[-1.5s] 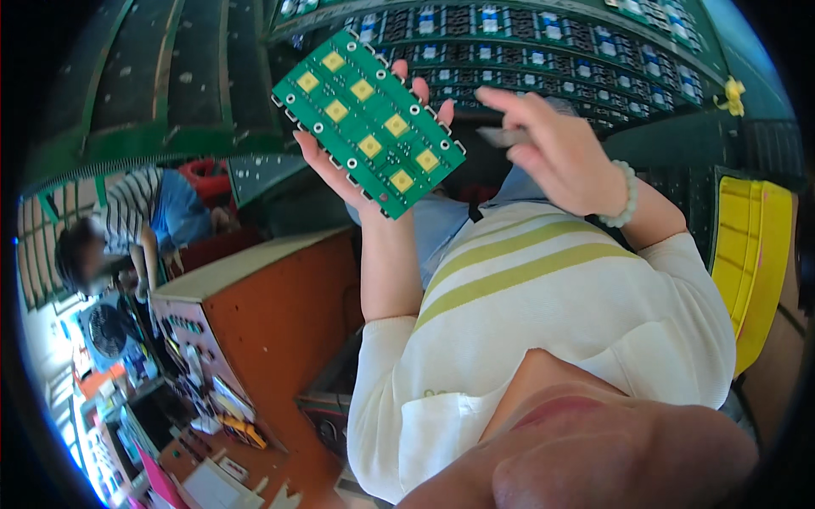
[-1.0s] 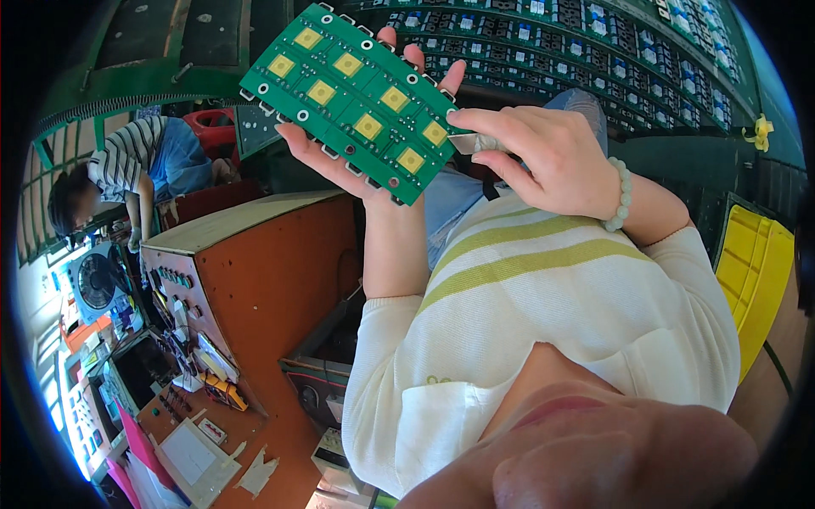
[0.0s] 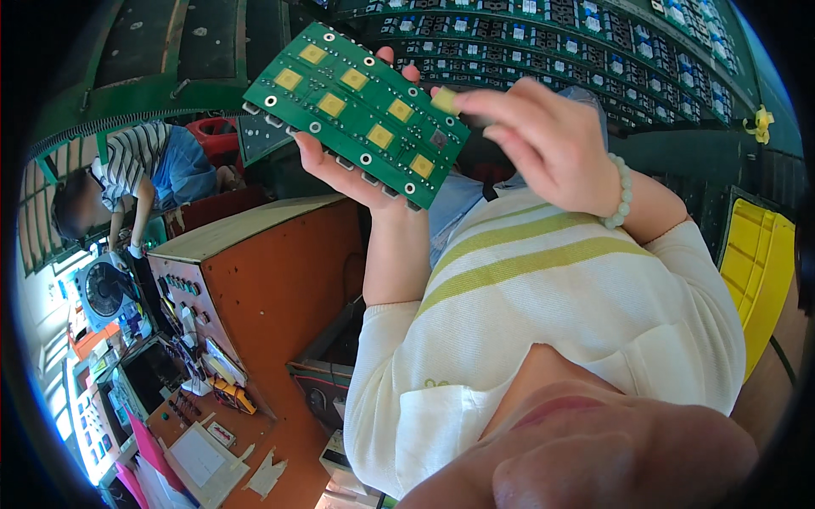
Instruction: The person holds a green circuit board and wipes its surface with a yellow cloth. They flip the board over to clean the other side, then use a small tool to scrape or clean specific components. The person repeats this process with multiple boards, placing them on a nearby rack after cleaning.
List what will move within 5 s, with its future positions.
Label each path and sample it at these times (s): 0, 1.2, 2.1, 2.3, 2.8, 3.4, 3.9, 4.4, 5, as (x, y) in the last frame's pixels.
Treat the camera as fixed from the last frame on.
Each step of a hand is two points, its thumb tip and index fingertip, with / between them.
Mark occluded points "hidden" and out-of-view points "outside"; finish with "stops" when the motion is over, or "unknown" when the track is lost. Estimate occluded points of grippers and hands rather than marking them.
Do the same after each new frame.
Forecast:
green circuit board: (358, 113) (391, 118) (396, 118) (399, 117) (424, 118) (428, 116) (437, 117) (432, 123) (411, 120)
blade with tape-wrapped handle: (476, 120) (476, 102) (437, 102) (437, 101) (446, 52) (439, 57) (429, 69) (417, 85) (430, 103)
wad of yellow tape squares: (446, 101) (444, 83) (407, 82) (409, 83) (411, 36) (410, 44) (392, 56) (384, 69) (399, 89)
left hand: (286, 142)/(345, 54) (318, 141)/(383, 57) (332, 142)/(399, 57) (344, 147)/(405, 61) (353, 141)/(425, 67) (362, 141)/(435, 69) (371, 126)/(436, 74) (366, 134)/(427, 76) (342, 132)/(406, 76)
right hand: (494, 134)/(462, 108) (494, 111)/(458, 90) (451, 118)/(429, 93) (451, 117)/(430, 94) (463, 69)/(438, 44) (460, 71)/(430, 44) (442, 88)/(416, 67) (432, 99)/(400, 77) (449, 114)/(417, 94)

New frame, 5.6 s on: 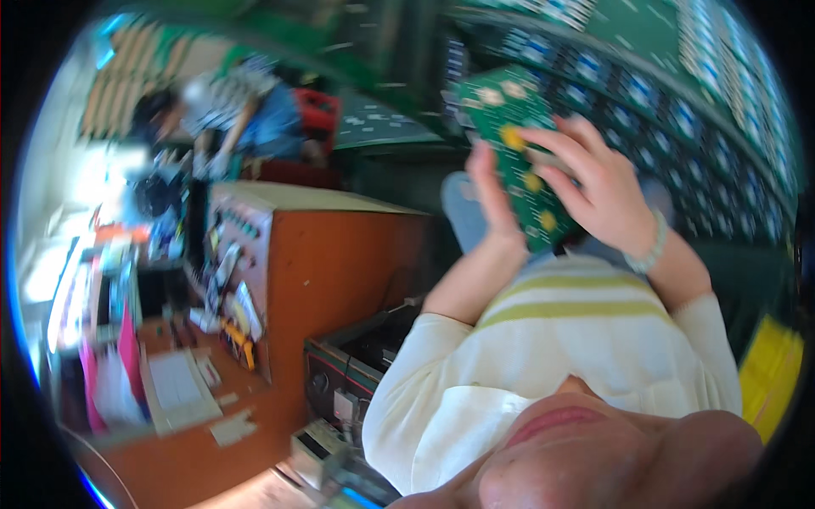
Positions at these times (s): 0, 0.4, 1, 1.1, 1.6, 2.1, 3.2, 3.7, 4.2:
green circuit board: (525, 158) (525, 156) (499, 169) (496, 165) (492, 155) (501, 144) (494, 141) stops
blade with tape-wrapped handle: (541, 158) (542, 160) (542, 132) (538, 158) (523, 186) (542, 180) (543, 207) (549, 207) (592, 159)
wad of yellow tape squares: (512, 136) (514, 139) (516, 112) (511, 138) (503, 169) (516, 161) (520, 190) (519, 189) (568, 139)
left hand: (473, 142)/(527, 124) (483, 145)/(540, 116) (443, 156)/(507, 125) (432, 155)/(495, 118) (436, 140)/(496, 99) (451, 128)/(506, 91) (439, 126)/(503, 84) (432, 124)/(494, 80) (428, 134)/(488, 87)
right hand: (549, 171)/(531, 137) (545, 163)/(526, 138) (550, 154)/(535, 128) (543, 171)/(529, 147) (534, 201)/(519, 177) (547, 197)/(535, 166) (554, 220)/(539, 198) (553, 222)/(538, 190) (590, 182)/(581, 153)

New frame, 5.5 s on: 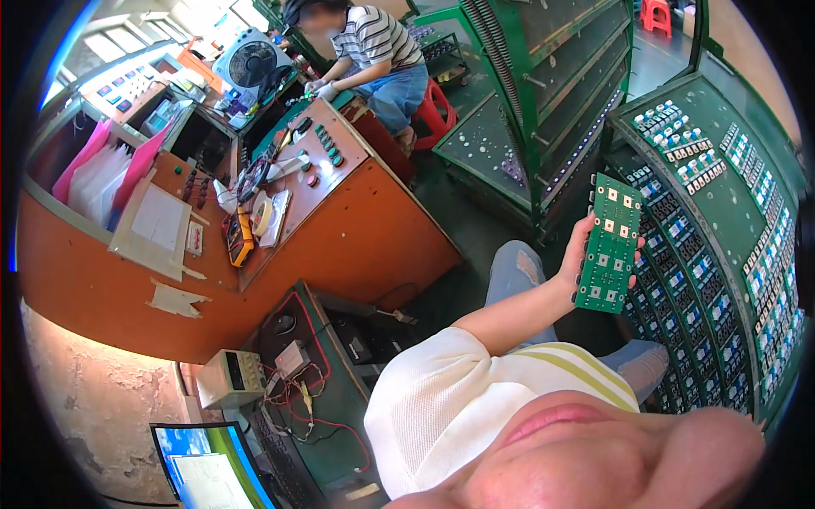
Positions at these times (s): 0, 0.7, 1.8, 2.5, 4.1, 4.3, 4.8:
green circuit board: (610, 244) (610, 270) hidden hidden (773, 385) (776, 377) (666, 273)
left hand: (591, 210)/(633, 218) (601, 231)/(646, 249) (789, 256)/(798, 287) unknown

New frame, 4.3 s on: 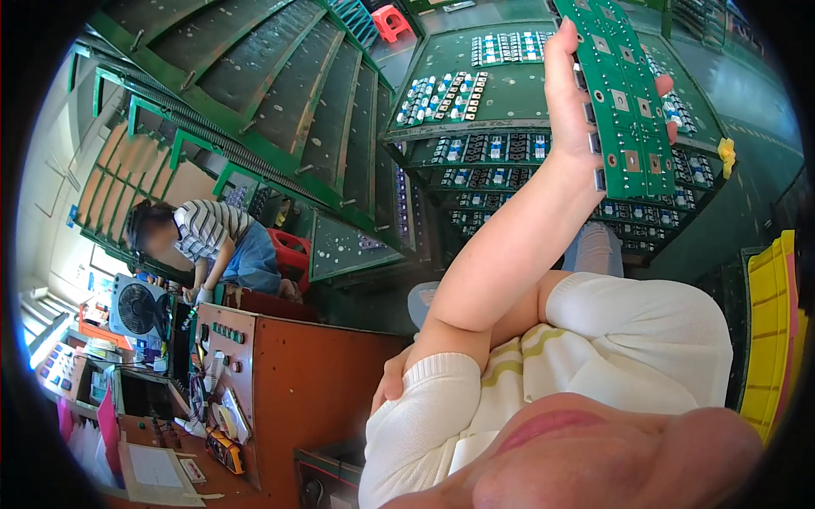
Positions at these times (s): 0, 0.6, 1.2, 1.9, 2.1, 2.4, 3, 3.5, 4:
green circuit board: (620, 94) (455, 183) (417, 284) (442, 259) (433, 254) (409, 268) (409, 255) (388, 280) (389, 280)
blade with tape-wrapped handle: hidden hidden (405, 205) (470, 184) (500, 167) (487, 202) (484, 262) (483, 272) (505, 254)
left hand: (550, 27)/(637, 44) (401, 153)/(471, 116) (363, 286)/(428, 232) (392, 249)/(456, 208) (383, 251)/(444, 202) (360, 271)/(414, 212) (360, 274)/(387, 210) (364, 328)/(342, 255) (363, 323)/(342, 255)
right hand: (469, 391)/(464, 415) (484, 216)/(466, 227) (455, 240)/(443, 256) (477, 179)/(457, 191) (512, 149)/(483, 154) (501, 199)/(468, 206) (501, 266)/(481, 252) (499, 276)/(484, 266) (510, 272)/(500, 247)

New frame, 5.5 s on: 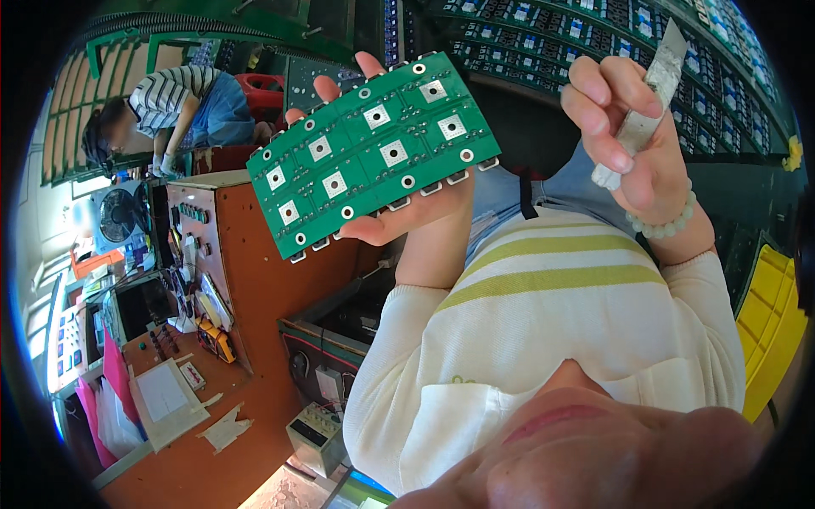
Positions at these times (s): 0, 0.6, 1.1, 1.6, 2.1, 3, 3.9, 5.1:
green circuit board: (365, 153) (388, 142) (471, 99) (473, 102) (472, 108) (484, 98) (482, 105) (480, 113)
blade with tape-wrapped handle: (644, 104) (564, 85) (638, 81) (637, 83) (630, 74) (630, 57) (625, 60) (623, 65)
left hand: (327, 235)/(290, 116) (341, 233)/(310, 101) (485, 195)/(450, 116) (496, 178)/(470, 128) (501, 175)/(484, 130) (515, 162)/(494, 114) (512, 170)/(485, 121) (514, 173)/(497, 132)
right hand: (628, 197)/(655, 116) (525, 119)/(529, 123) (586, 95)/(580, 95) (590, 90)/(584, 91) (588, 85)/(582, 88) (594, 69)/(586, 74) (590, 78)/(585, 83) (587, 81)/(580, 80)

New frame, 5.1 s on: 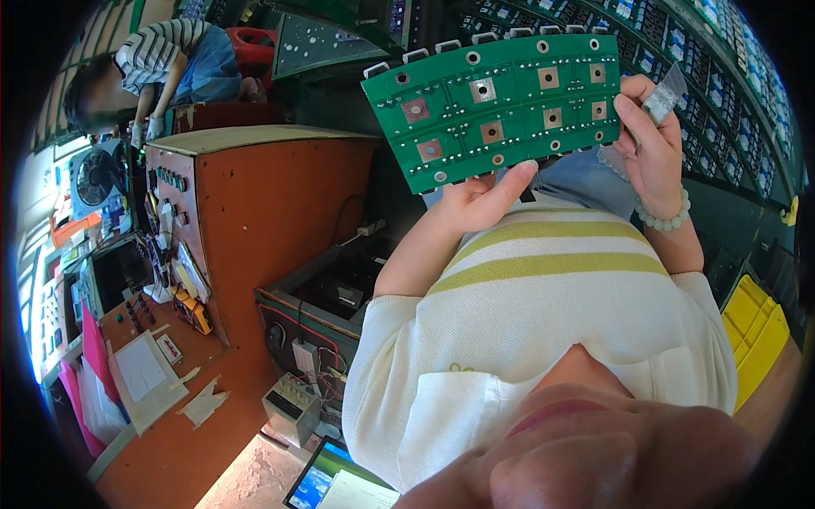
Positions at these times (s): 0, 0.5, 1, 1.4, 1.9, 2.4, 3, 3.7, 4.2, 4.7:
green circuit board: (503, 108) (502, 112) (501, 112) (506, 105) (519, 107) (518, 107) (508, 103) (508, 100) (506, 101) (521, 102)
blade with tape-wrapped handle: (663, 97) (663, 99) (664, 101) (669, 102) (683, 111) (679, 112) (667, 106) (666, 110) stops
left hand: (528, 178)/(521, 135) (527, 178)/(524, 140) (527, 178)/(526, 143) (528, 176)/(526, 131) (505, 162)/(521, 119) (490, 155)/(517, 127) (512, 164)/(515, 112) (509, 167)/(505, 107) (507, 170)/(500, 112) (504, 163)/(500, 111)
right hand: (622, 100)/(614, 97) (621, 103)/(614, 99) (621, 105)/(614, 100) (625, 103)/(617, 102) (638, 113)/(630, 115) (635, 116)/(629, 121) (623, 110)/(618, 113) (619, 115)/(615, 118) stops

